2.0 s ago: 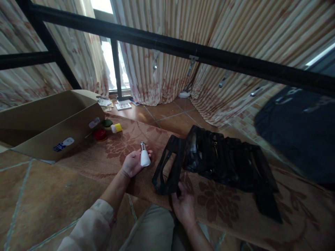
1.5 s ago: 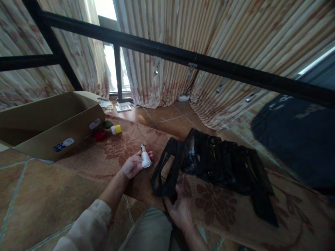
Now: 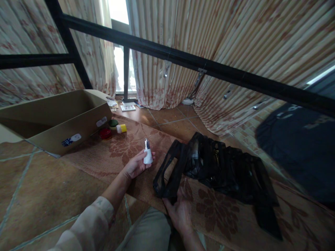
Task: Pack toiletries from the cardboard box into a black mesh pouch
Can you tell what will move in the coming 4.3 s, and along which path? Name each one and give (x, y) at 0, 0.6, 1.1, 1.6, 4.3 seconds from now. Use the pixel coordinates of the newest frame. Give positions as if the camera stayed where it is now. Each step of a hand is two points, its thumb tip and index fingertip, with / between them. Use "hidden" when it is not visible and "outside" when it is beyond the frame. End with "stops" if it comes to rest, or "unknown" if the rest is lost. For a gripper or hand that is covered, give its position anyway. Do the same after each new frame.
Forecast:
right hand: (167, 196)/(170, 187) (166, 196)/(170, 187) (167, 196)/(171, 186) (168, 195)/(170, 186) (168, 189)/(171, 184)

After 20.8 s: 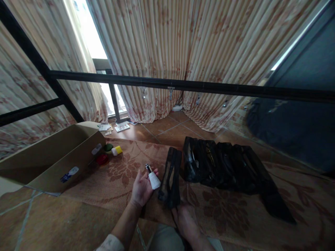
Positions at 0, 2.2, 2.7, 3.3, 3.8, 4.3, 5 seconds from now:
small white bottle with silver cap: (153, 178) (144, 173) stops
left hand: (143, 170)/(153, 168) (148, 172)/(148, 163) (153, 171)/(152, 165) (148, 164)/(148, 163) (147, 165)/(144, 160) (152, 174)/(148, 174) (146, 171)/(148, 175)

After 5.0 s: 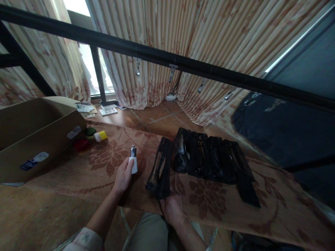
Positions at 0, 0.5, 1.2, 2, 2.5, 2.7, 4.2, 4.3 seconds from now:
small white bottle with silver cap: (133, 162) (134, 161) (134, 160) (156, 161) (159, 161) (161, 168) (165, 168) (165, 168)
left hand: (135, 160)/(136, 165) (135, 161)/(137, 164) (139, 168)/(136, 158) (164, 164)/(162, 157) (165, 169)/(158, 154) (167, 172)/(166, 161) (134, 158)/(137, 156) (125, 156)/(125, 152)

